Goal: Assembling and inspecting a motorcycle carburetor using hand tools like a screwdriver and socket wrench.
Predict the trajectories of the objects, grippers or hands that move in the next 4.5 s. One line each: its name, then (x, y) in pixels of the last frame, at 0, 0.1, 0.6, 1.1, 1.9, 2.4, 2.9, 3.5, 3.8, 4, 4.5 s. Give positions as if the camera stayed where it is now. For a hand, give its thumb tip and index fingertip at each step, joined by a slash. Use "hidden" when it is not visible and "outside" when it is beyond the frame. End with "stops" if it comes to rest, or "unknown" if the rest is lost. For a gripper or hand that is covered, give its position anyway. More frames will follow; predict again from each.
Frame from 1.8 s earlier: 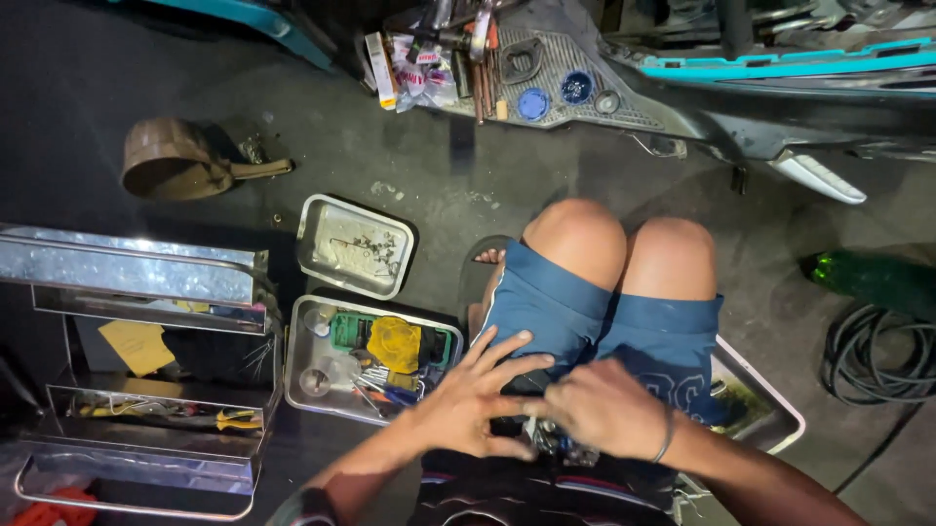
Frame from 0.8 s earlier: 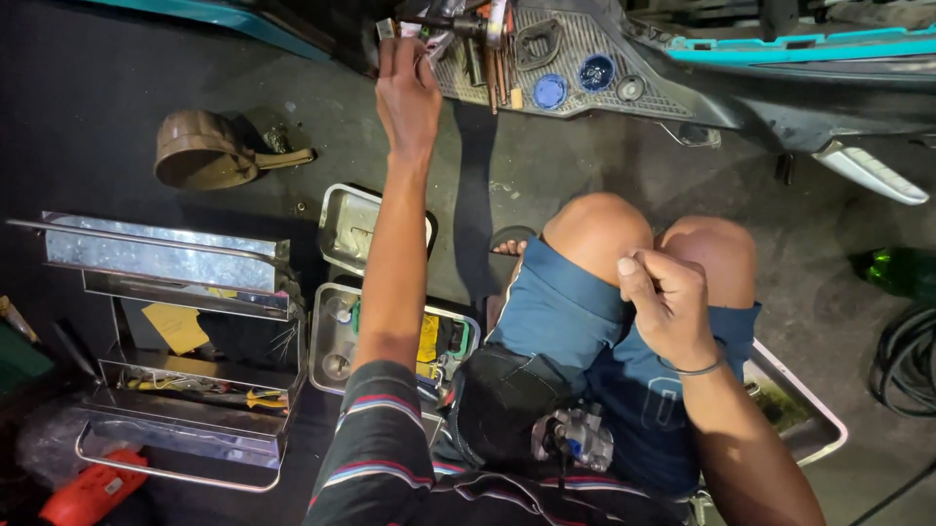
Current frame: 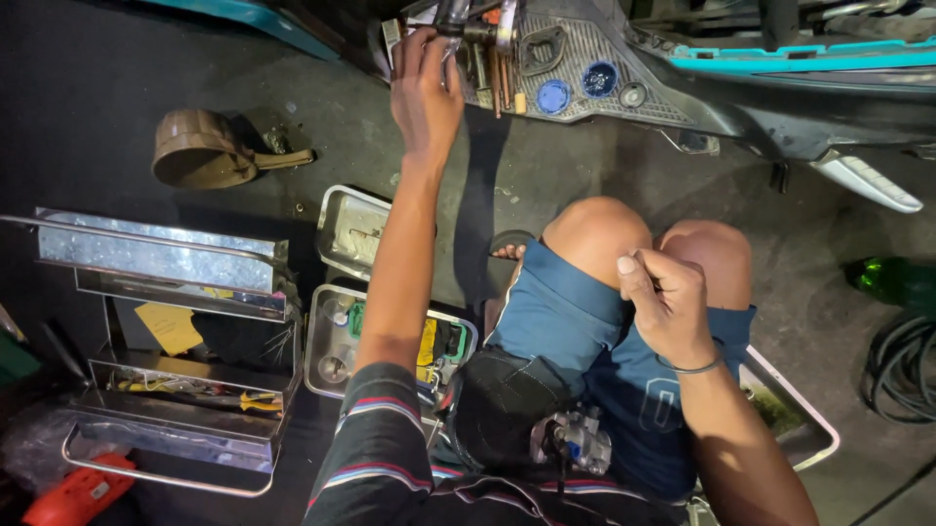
dark socket with driver bit: hidden hidden hidden hidden hidden hidden hidden hidden (663, 459) (598, 485) (542, 479)
left hand: (448, 56)/(447, 43) (453, 50)/(449, 31) (464, 34)/(466, 11) (466, 34)/(472, 11) unknown
right hand: (625, 261)/(635, 303) (625, 263)/(635, 303) (625, 262)/(636, 302) (623, 259)/(634, 302) (618, 252)/(625, 295) (618, 251)/(632, 297) (623, 249)/(637, 297) (626, 331)/(667, 321) (633, 454)/(660, 435) (611, 500)/(608, 477) (568, 487)/(553, 477)

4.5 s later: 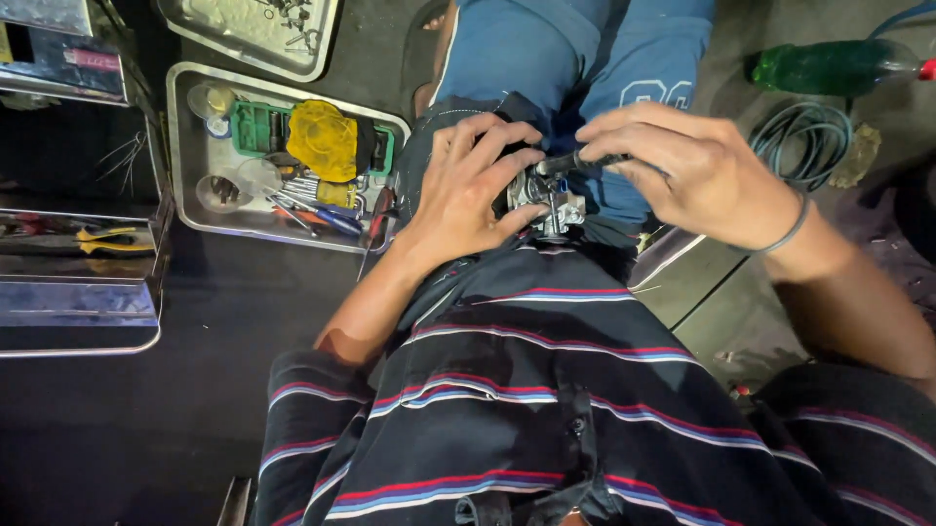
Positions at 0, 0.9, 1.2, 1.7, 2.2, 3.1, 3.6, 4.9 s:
dark socket with driver bit: (576, 161) (574, 164) (570, 164) (567, 164) (565, 162) (569, 168) (560, 167) outside
left hand: (550, 205)/(538, 156) (551, 212)/(540, 160) (550, 211)/(540, 161) (547, 211)/(533, 163) (547, 218)/(531, 164) (549, 219)/(533, 166) (542, 218)/(528, 164) outside
right hand: (613, 157)/(591, 154) (581, 175)/(617, 145) (576, 188)/(583, 130) (575, 187)/(598, 133) (570, 193)/(584, 125) (570, 180)/(610, 145) (559, 188)/(600, 157) unknown

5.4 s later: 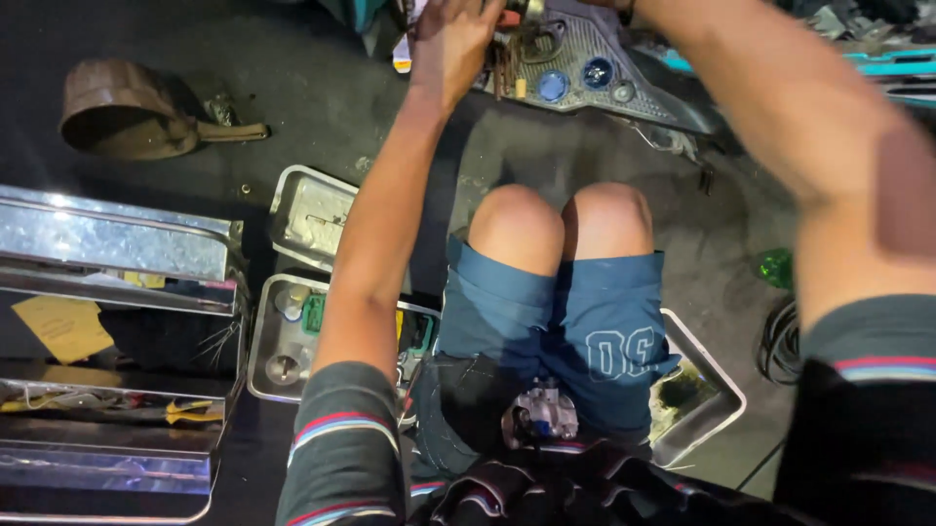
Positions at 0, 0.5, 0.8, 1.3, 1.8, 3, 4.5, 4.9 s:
ratchet wrench with red and black handle: hidden (534, 67) (562, 199) (538, 460) (598, 429) (629, 517) (695, 446) (640, 449)
dark socket with driver bit: hidden hidden hidden hidden hidden hidden (331, 304) (552, 444)
dark socket with short extension: hidden (499, 90) (520, 218) (441, 508) (511, 455) outside hidden hidden
left hand: (462, 16)/outside (481, 52)/(511, 30) (500, 179)/(533, 162) (416, 433)/(432, 403) unknown

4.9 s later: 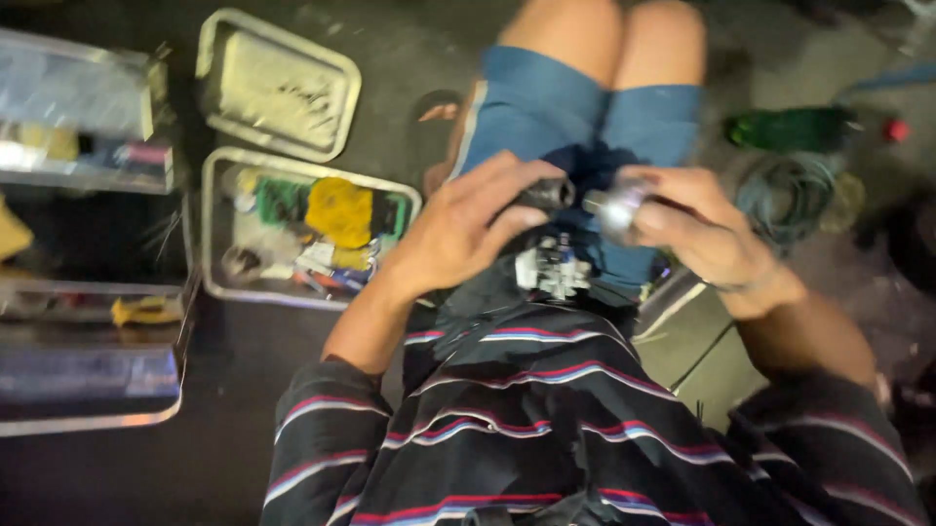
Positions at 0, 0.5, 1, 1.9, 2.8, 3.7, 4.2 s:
silver carburetor: (553, 272) (553, 272) (558, 270) (551, 276) (537, 270) (553, 276) (584, 282)
ratchet wrench with red and black handle: (636, 212) (668, 220) (644, 229) (625, 193) (585, 151) (673, 212) (727, 237)
dark socket with driver bit: (544, 193) (617, 199) (586, 238) (571, 246) hidden (592, 261) (648, 284)
left hand: (532, 210)/(551, 173) (607, 200)/(622, 149) (552, 288)/(531, 229) (541, 285)/(532, 235) (524, 285)/(517, 232) (536, 291)/(549, 230) (580, 297)/(595, 270)
right hand: (644, 215)/(621, 212) (648, 253)/(660, 228) (619, 250)/(632, 215) (649, 224)/(609, 223) (561, 223)/(574, 232) (635, 284)/(612, 241) (668, 286)/(675, 280)

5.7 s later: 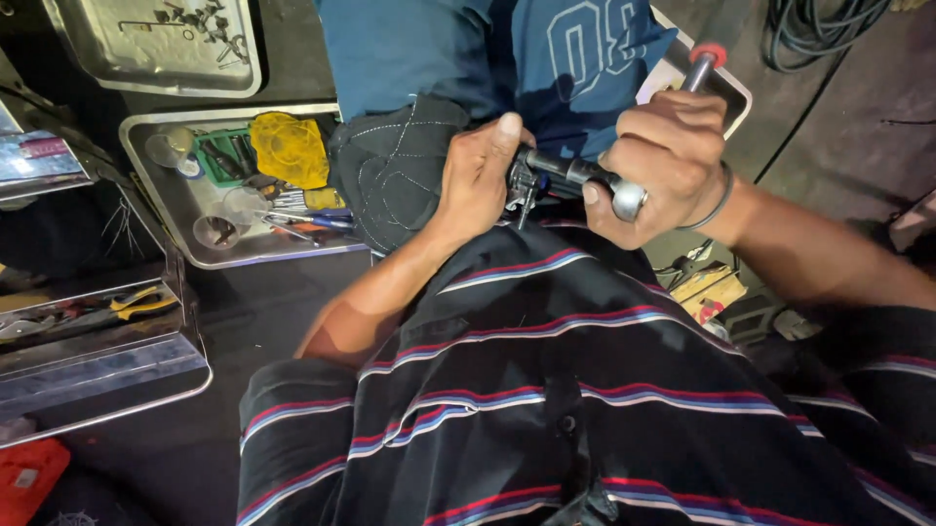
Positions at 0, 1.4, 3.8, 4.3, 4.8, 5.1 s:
silver carburetor: (524, 181) (520, 183) (469, 96) (490, 105) (523, 63) (561, 40)
left hand: (510, 119)/(532, 157) (530, 116)/(516, 167) (447, 57)/(444, 122) (464, 65)/(472, 120) outside outside
right hand: (590, 181)/(628, 171) (592, 161)/(621, 171) unknown

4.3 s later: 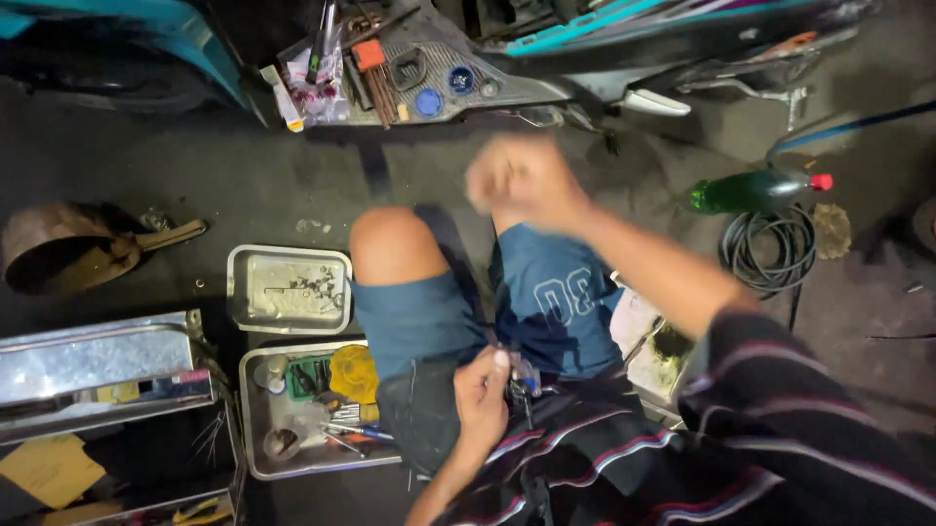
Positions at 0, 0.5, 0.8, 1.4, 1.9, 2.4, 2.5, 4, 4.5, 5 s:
silver carburetor: (519, 376) (538, 371) (557, 365) (606, 332) (609, 349) (601, 350) (597, 350) (617, 309) (622, 287) (616, 286)
left hand: (502, 354)/(507, 384) (468, 295)/(520, 318) (487, 283)/(545, 300) (568, 357)/(580, 336) (613, 377)/(592, 351) (592, 360)/(585, 360) (588, 353)/(579, 362) (402, 122)/(393, 129) unknown
right hand: (468, 186)/(502, 189) (607, 451)/(539, 306) (544, 427)/(566, 314) (632, 337)/(601, 329) (618, 335)/(597, 328) (608, 344)/(593, 334) (607, 347)/(590, 337) (639, 316)/(603, 315) (641, 301)/(595, 279) (635, 295)/(602, 290)

